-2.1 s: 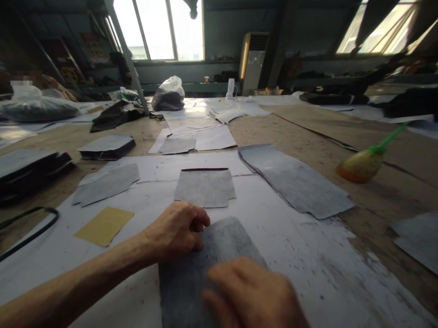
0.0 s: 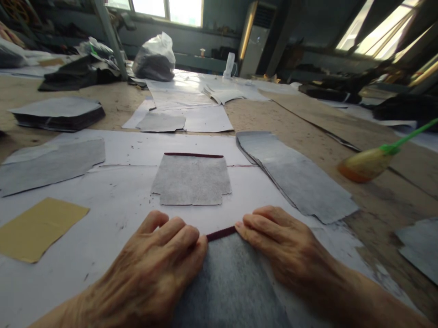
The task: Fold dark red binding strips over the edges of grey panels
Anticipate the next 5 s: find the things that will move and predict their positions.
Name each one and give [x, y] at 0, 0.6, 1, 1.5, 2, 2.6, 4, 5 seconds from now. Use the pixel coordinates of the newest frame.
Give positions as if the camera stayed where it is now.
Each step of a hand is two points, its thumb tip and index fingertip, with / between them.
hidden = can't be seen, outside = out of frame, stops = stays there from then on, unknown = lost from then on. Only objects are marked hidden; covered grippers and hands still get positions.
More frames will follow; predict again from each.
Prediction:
grey panel with dark red edge: [227, 287] [205, 299] [179, 306] [167, 298] [152, 307] [150, 306] [165, 297] [161, 296]
left hand: [193, 256]/[211, 245] [185, 249]/[205, 245] [150, 261]/[177, 248] [154, 268]/[173, 262] [119, 273]/[153, 260] [96, 303]/[135, 280] [93, 311]/[133, 276] [82, 316]/[123, 276]
right hand: [260, 235]/[237, 232] [225, 251]/[208, 246] [222, 253]/[201, 237] [192, 263]/[177, 254] [185, 270]/[163, 251] [164, 266]/[150, 264] [172, 257]/[136, 257] [170, 264]/[140, 251]

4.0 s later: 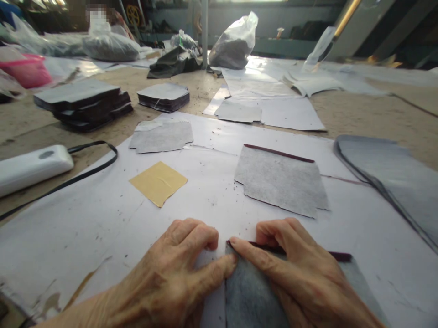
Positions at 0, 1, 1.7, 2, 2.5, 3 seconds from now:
grey panel with dark red edge: [281, 301] [277, 298] [283, 311] [265, 288] [290, 261] [278, 196]
left hand: [211, 273]/[238, 259] [207, 274]/[229, 254] [200, 272]/[231, 259] [222, 263]/[238, 236] [251, 195]/[242, 208] [263, 143]/[255, 150]
right hand: [272, 259]/[236, 242] [267, 264]/[239, 237] [276, 250]/[268, 248] [280, 255]/[273, 268] [335, 214]/[329, 224] [329, 167]/[326, 174]

